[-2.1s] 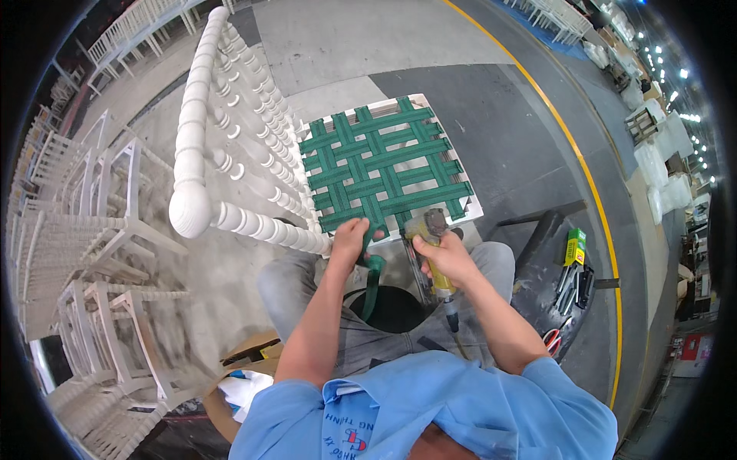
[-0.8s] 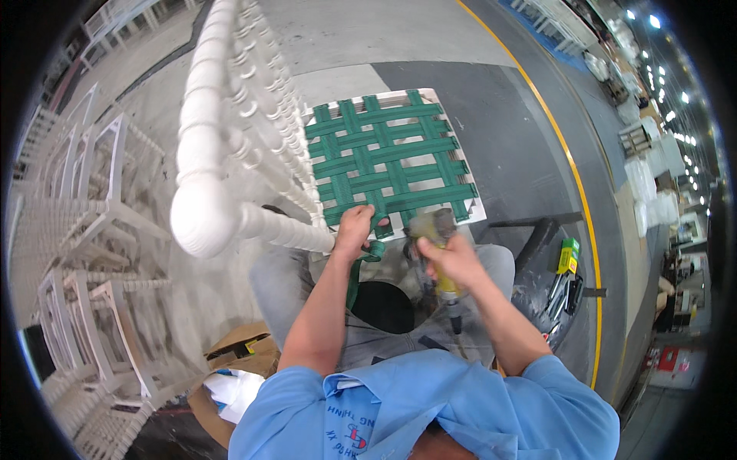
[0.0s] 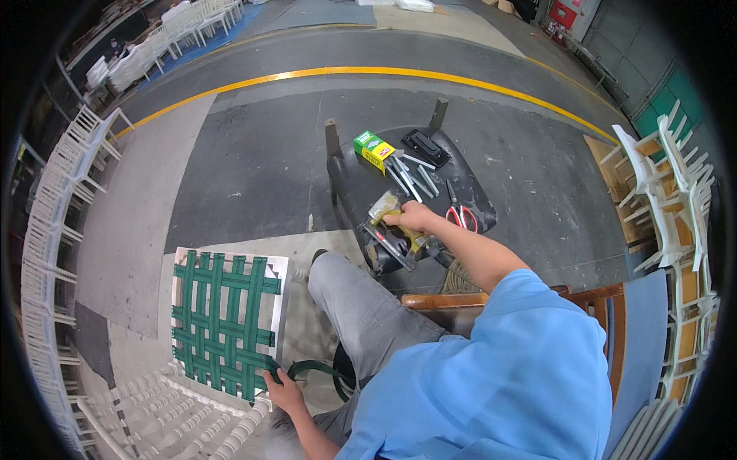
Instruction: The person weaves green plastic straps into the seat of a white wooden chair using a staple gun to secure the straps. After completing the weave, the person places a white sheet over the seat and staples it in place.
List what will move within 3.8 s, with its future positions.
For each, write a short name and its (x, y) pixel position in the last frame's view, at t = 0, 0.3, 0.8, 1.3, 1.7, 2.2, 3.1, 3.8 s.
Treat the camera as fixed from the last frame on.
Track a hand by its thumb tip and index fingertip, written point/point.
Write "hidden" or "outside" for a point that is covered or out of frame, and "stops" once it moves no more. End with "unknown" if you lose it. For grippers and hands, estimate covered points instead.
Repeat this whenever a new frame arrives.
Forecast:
yellow pneumatic staple gun: (394, 227) (362, 200) stops
red and white handled scissors: (458, 212) (468, 215) (421, 198) (273, 345) (248, 324) (478, 224) (407, 211) (407, 211)
long green webbing strap: (302, 368) (297, 363) (297, 390) (283, 387) (278, 390) (297, 373) (295, 382) (284, 354)
white wooden spindle-back chair: (210, 356) (210, 356) (210, 356) (210, 356) (210, 356) (210, 356) (221, 376) (221, 380)
left hand: (278, 369)/(265, 368) (279, 359)/(272, 360) (258, 387)/(265, 379) (247, 384)/(254, 379) (261, 389)/(262, 379) (289, 373)/(284, 367) (298, 390)/(296, 389) (251, 342)/(251, 336)
right hand: (386, 220)/(400, 220) (460, 213)/(467, 191) (426, 209)/(418, 182) (292, 336)/(273, 334) (269, 320)/(254, 307) (474, 217)/(485, 206) (281, 289)/(296, 277) (294, 356)/(304, 355)

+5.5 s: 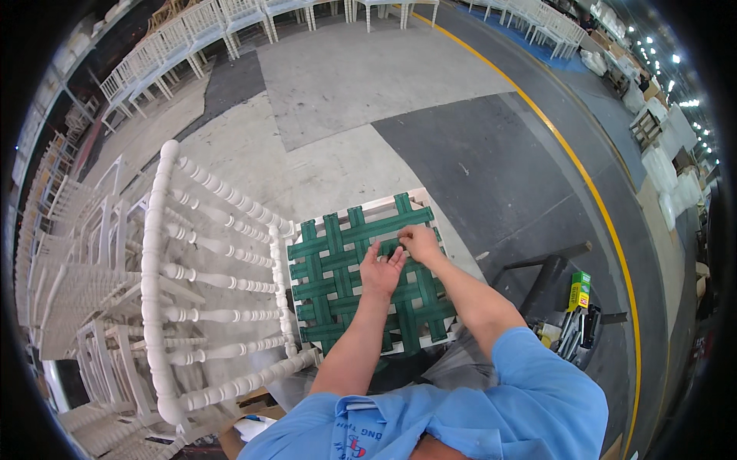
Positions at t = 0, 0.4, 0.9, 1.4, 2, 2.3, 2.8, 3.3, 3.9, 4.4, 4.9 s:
yellow pneumatic staple gun: (548, 335) (548, 335) (548, 335) (548, 335) (548, 335) (548, 335) (548, 335) (548, 335) (542, 350) (502, 254) (400, 207)
long green webbing strap: (390, 248) (389, 241) (388, 230) (397, 228) (397, 221) (389, 224) (382, 220) (383, 259) (384, 283) stops
left hand: (373, 245)/(381, 239) (376, 242)/(384, 237) (386, 231)/(379, 231) (374, 225)/(374, 225) (382, 216)/(382, 218) (387, 227)/(382, 217) (379, 225)/(376, 211) (384, 223)/(375, 206) (386, 220)/(378, 202) unknown
right hand: (399, 241)/(399, 236) (390, 229)/(391, 228) (391, 215)/(391, 221) (397, 221)/(392, 213) (396, 217)/(394, 210) (395, 220)/(394, 219) (383, 199)/(383, 200) (438, 201)/(438, 198) (535, 352)/(547, 349) (496, 246)/(498, 239) (384, 196)/(389, 200)

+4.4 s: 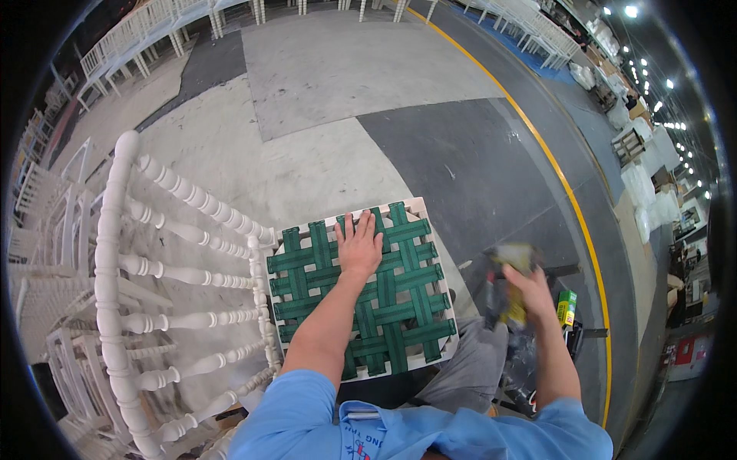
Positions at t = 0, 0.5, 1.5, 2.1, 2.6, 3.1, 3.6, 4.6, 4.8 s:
yellow pneumatic staple gun: (512, 285) (400, 223) (393, 226) (430, 235) (556, 371) (529, 355) (527, 383) stops
long green webbing strap: (388, 310) (388, 310) (388, 310) (388, 310) (411, 372) (381, 364) (391, 377) (402, 371) (406, 360)
right hand: (504, 274)/(503, 265) (381, 208)/(385, 211) (373, 212)/(380, 217) (413, 218)/(416, 220) (556, 353)/(553, 352) (539, 343)/(541, 347) (527, 343)/(529, 336) (388, 350)/(387, 344) (393, 366)/(399, 357)

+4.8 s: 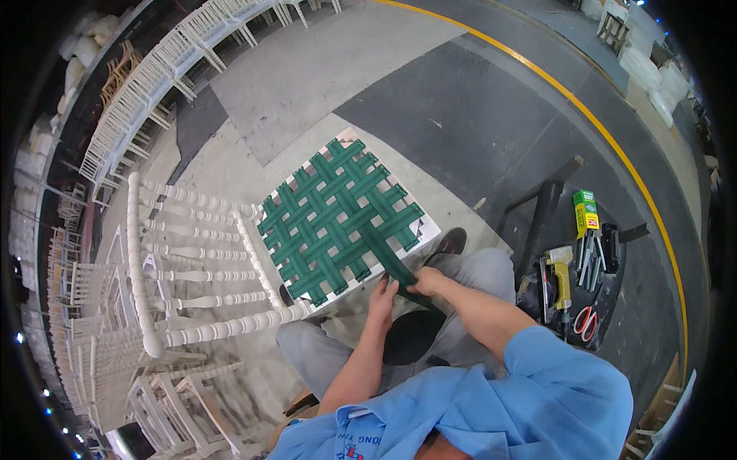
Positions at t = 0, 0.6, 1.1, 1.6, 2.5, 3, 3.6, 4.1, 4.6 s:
yellow pneumatic staple gun: (557, 277) (557, 277) (557, 277) (557, 277) (564, 277) (457, 260) (400, 267) (397, 271) (423, 269)
long green webbing strap: (400, 276) (399, 277) (400, 271) (406, 287) (387, 263) (405, 262) (411, 260) (411, 259) (406, 274)
left hand: (398, 280)/(395, 273) (413, 291)/(410, 294) (396, 267)/(409, 266) (379, 260)/(387, 253) (402, 254)/(401, 252) (412, 248)/(407, 246) (392, 245)/(403, 240) (395, 245)/(408, 239) (414, 291)/(414, 280)
right hand: (406, 295)/(413, 286) (398, 279)/(406, 274) (413, 287)/(409, 280) (401, 272)/(398, 264) (559, 283)/(571, 275) (448, 262)/(452, 252) (395, 269)/(402, 264) (394, 273)/(405, 271) (421, 262)/(428, 259)

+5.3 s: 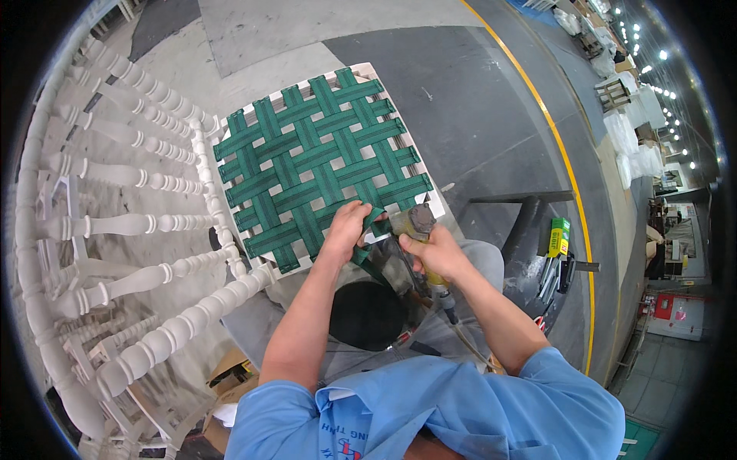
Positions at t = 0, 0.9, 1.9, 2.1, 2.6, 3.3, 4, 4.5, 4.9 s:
yellow pneumatic staple gun: (421, 246) (503, 260) (535, 284) stops
red and white handled scissors: (541, 323) hidden (528, 326) (540, 329) (426, 236) (532, 302) (542, 307) stops
long green webbing strap: (367, 239) (363, 244) (373, 278) (368, 277) (372, 260) (352, 259) (336, 261) (340, 249) (367, 240)
left hand: (369, 204)/(376, 209) (367, 206)/(374, 209) (371, 258)/(376, 252) (362, 237)/(370, 230) (364, 227)/(372, 222) (349, 240)/(350, 236) (321, 244)/(326, 240) (337, 254)/(335, 248) (350, 221)/(357, 207)
right hand: (400, 238)/(403, 235) (495, 246)/(489, 246) (522, 334)/(540, 323) (532, 331)/(545, 319) (433, 251)/(432, 224) (532, 298)/(544, 297) (456, 209)/(461, 194) (400, 195)/(392, 192) (390, 226)/(373, 237)

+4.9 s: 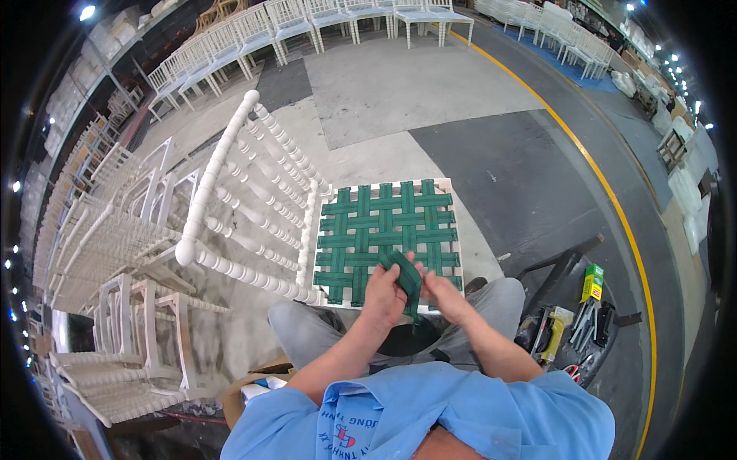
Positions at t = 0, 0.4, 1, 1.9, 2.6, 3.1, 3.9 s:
long green webbing strap: (407, 279) (417, 259) (428, 270) (377, 248) (395, 245) stops
left hand: (394, 262)/(401, 255) (377, 214)/(376, 207) (389, 242)/(386, 242) (342, 211)/(341, 219) (354, 217)/(356, 214) (352, 224)/(352, 225) (364, 243)/(362, 240)
right hand: (424, 273)/(413, 282) (455, 294)/(457, 301) (399, 249)/(389, 259) (397, 247)/(388, 253) (369, 207)/(367, 205) (366, 216)/(362, 210) (361, 220)/(360, 218)

